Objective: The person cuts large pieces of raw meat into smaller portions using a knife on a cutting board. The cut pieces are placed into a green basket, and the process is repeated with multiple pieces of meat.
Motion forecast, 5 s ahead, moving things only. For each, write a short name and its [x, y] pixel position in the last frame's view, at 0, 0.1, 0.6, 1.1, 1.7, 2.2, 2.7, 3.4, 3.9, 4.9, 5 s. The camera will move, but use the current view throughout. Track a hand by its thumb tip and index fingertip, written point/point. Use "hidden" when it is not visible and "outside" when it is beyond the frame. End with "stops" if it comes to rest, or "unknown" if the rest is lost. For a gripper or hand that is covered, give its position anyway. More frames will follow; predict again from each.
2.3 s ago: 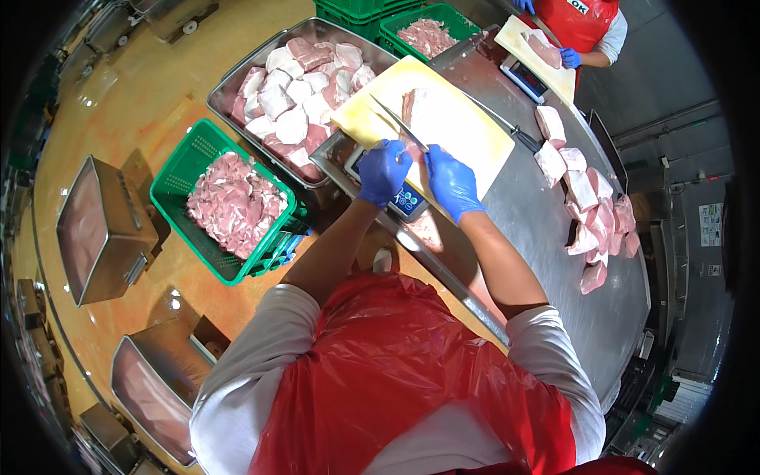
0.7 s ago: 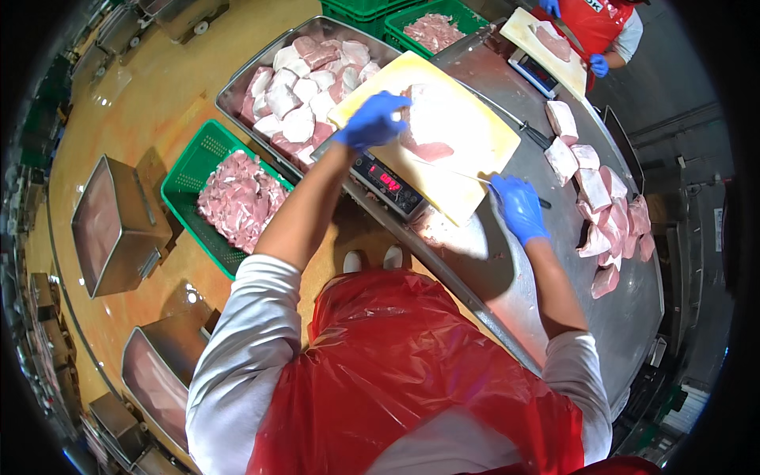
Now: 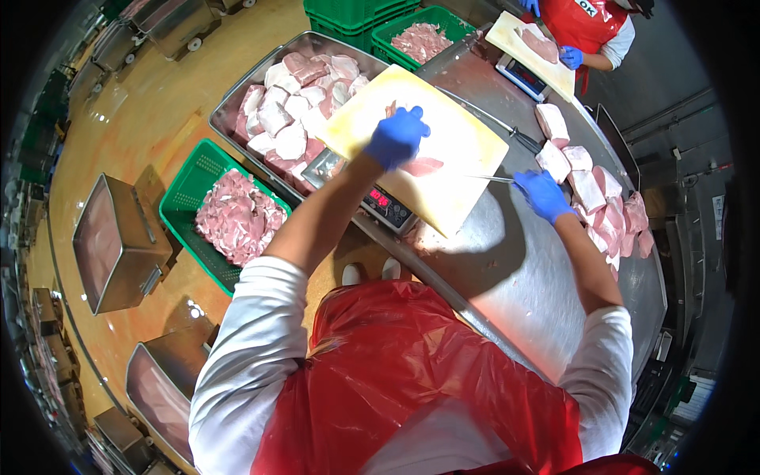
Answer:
black-handled knife: [507, 180] [507, 171] [413, 161] [495, 158] [482, 156] [449, 146] [500, 456] [550, 375] [563, 342] [524, 286] [494, 264]
honing steel rod: [496, 122] [496, 122] [496, 122] [496, 122] [496, 122] [496, 122] [496, 122] [496, 122] [504, 135] [437, 274] [433, 272]
fat-capped pork loin piece: [429, 137] [415, 130] [415, 130] [415, 130] [424, 158] [415, 170] [481, 430] hidden hidden hidden hidden
small meat trimming: hidden [428, 165] [379, 180] hidden hidden hidden hidden hidden hidden hidden hidden
left hand: [417, 145]/[424, 139] [419, 169]/[420, 164] [379, 192]/[380, 180] [298, 142]/[300, 126] [385, 128]/[382, 130] [419, 180]/[419, 159] [473, 378]/[499, 384] [521, 182]/[521, 174] [515, 151]/[500, 149] [465, 301]/[453, 302] [460, 307]/[448, 306]
right hand: [516, 184]/[517, 182] [518, 183]/[523, 183] [425, 173]/[426, 168] [486, 165]/[479, 175] [477, 155]/[468, 156] [449, 155]/[440, 155] [491, 458]/[495, 449] [548, 372]/[542, 367] [552, 341]/[560, 337] [519, 280]/[538, 262] [500, 276]/[514, 250]

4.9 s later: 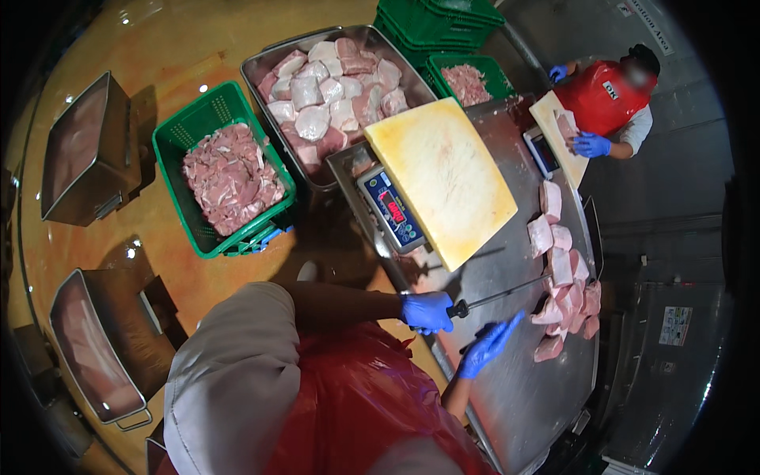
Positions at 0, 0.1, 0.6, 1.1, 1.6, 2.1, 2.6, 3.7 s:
black-handled knife: [501, 331] [486, 305] [519, 332] [562, 369] [489, 333] [473, 334] [490, 335] [553, 403]
honing steel rod: [484, 300] [494, 299] [518, 329] [507, 299] [531, 311] [558, 313] [536, 292] [526, 321]
left hand: [451, 331]/[439, 330] [448, 335]/[435, 331] [456, 341]/[443, 339] [432, 293]/[433, 285] [457, 279]/[450, 272] [482, 266]/[482, 262] [446, 299]/[435, 296] [451, 301]/[442, 296]
right hand: [500, 325]/[518, 314] [488, 317]/[506, 299] [517, 336]/[531, 327] [552, 365]/[563, 367] [492, 333]/[495, 331] [477, 338]/[479, 332] [480, 345]/[490, 336] [535, 386]/[541, 383]

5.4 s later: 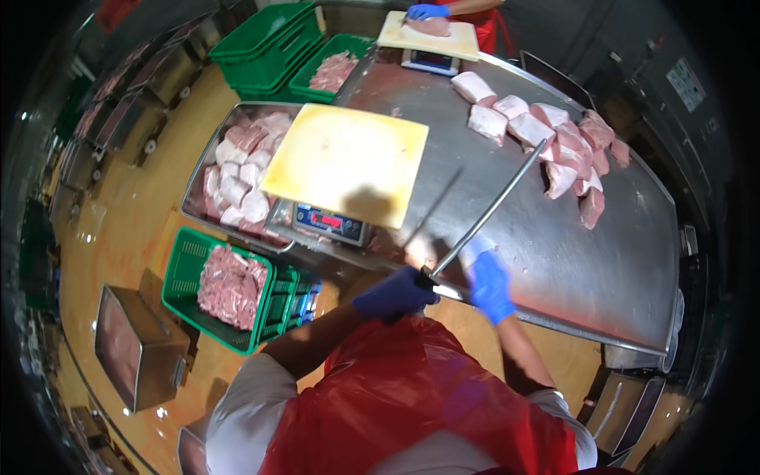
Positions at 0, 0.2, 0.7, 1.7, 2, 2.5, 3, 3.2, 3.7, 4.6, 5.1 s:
black-handled knife: [475, 261] [587, 219] [590, 194] [448, 249] [553, 238] [448, 249] [490, 249] [589, 178] [528, 268] [577, 337] [585, 301]
honing steel rod: [475, 227] [452, 218] [474, 214] [490, 218] [483, 220] [504, 221] [460, 214] [456, 204] [446, 236] [442, 141] [442, 141]
fat-capped pork loin piece: [487, 123] [487, 123] [487, 123] [487, 123] [487, 123] [487, 123] [487, 123] [487, 123] [487, 123] [482, 126] [484, 165]
left hand: [434, 302]/[434, 297] [398, 273]/[390, 273] [387, 242]/[379, 238] [437, 290]/[427, 296] [437, 287]/[427, 295] [444, 289]/[431, 295] [385, 246]/[374, 241] [381, 233]/[372, 226] [433, 273]/[428, 276] [491, 134]/[470, 104] [483, 166]/[477, 158]
right hand: [541, 237]/[543, 225] [563, 227]/[570, 216] [555, 208]/[541, 211] [464, 271]/[466, 243] [529, 249]/[539, 229] [510, 238]/[519, 217] [505, 244]/[502, 239] [549, 194]/[544, 198] [521, 279]/[508, 287] [570, 341]/[563, 341] [581, 306]/[574, 306]

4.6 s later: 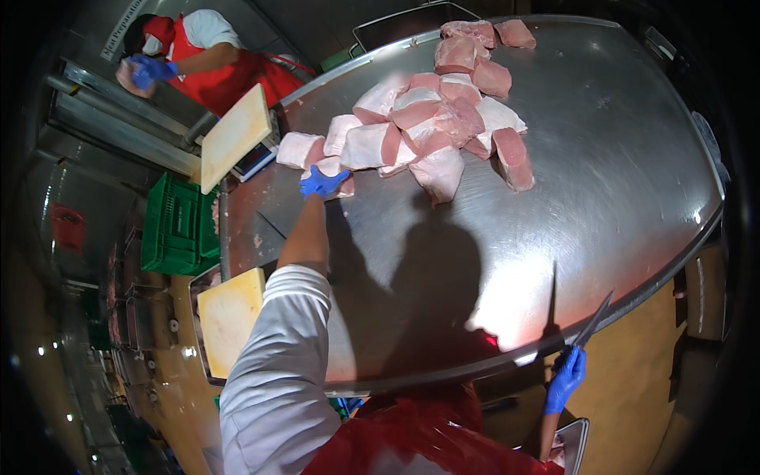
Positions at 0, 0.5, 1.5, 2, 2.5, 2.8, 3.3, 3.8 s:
black-handled knife: [584, 336] [569, 292] [304, 357] [261, 360] [247, 348] [283, 335] [532, 431] hidden
fat-capped pork loin piece: [331, 177] [348, 228] [231, 346] [231, 346] [231, 346] [233, 345] [233, 334] outside
left hand: [345, 177]/[308, 165] [347, 232]/[341, 224] [273, 406]/[268, 399] [229, 395]/[228, 389] [213, 344]/[206, 331] [250, 352]/[221, 315] [226, 326]/[237, 313] outside
right hand: [574, 348]/[565, 353] [566, 303]/[555, 309] [316, 371]/[323, 374] [269, 369]/[278, 372] [247, 353]/[250, 351] [286, 342]/[290, 343] [524, 431]/[521, 421] unknown

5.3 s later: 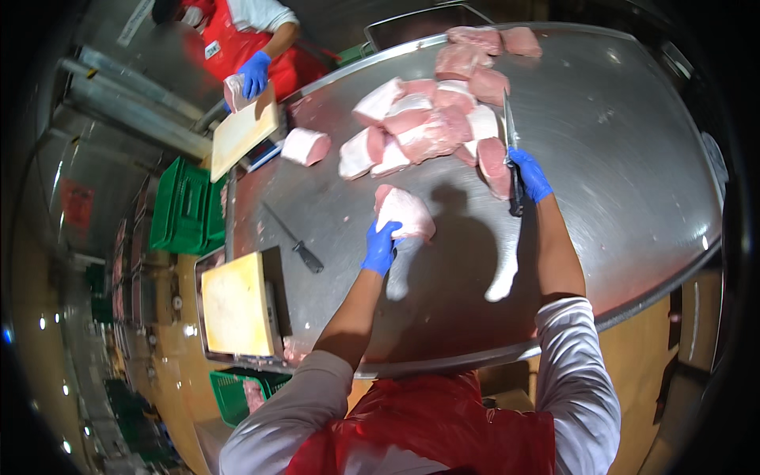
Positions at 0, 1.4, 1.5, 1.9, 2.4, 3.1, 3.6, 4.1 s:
black-handled knife: [512, 152] [356, 312] [355, 312] [372, 316] [525, 411] outside [505, 450] [522, 369]
tapered fat-capped pork piece: [404, 214] [236, 330] [236, 330] [236, 330] [233, 303] [395, 400] hidden hidden
fat-capped pork loin piece: [494, 166] [494, 166] [494, 166] [494, 166] [494, 166] [494, 166] [398, 195] [357, 238]
left hand: [394, 225]/[390, 214] [209, 369]/[209, 364] [208, 366]/[208, 363] [221, 344]/[208, 333] [245, 297]/[226, 274] [364, 382]/[388, 376] [388, 203]/[403, 177] [353, 237]/[358, 228]
right hand: [512, 148]/[506, 156] [354, 320]/[358, 307] [354, 321]/[357, 309] [369, 321]/[371, 313] [507, 397]/[502, 383] outside [502, 452]/[503, 443] [520, 368]/[516, 363]

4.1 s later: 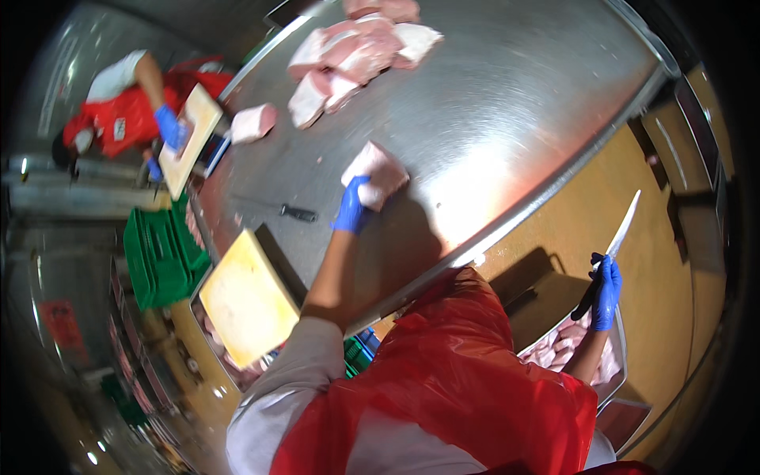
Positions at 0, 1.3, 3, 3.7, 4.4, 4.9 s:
black-handled knife: [608, 255] [588, 243] [621, 182] [614, 158] [586, 238] [485, 266]
fat-capped pork loin piece: [375, 175] [238, 373] hidden hidden hidden hidden
large pink pork loin piece: [369, 56] [369, 56] [440, 21] [448, 75] [270, 361] [256, 361]
left hand: [362, 182]/[362, 171] [218, 393]/[205, 381] [449, 70]/[434, 28] [435, 61]/[434, 64] [257, 371]/[255, 350] [287, 382]/[268, 378]
right hand: [607, 254]/[597, 252] [589, 252]/[571, 237] [625, 182]/[614, 187] [614, 157]/[606, 169] [591, 239]/[573, 251] [487, 264]/[483, 276]

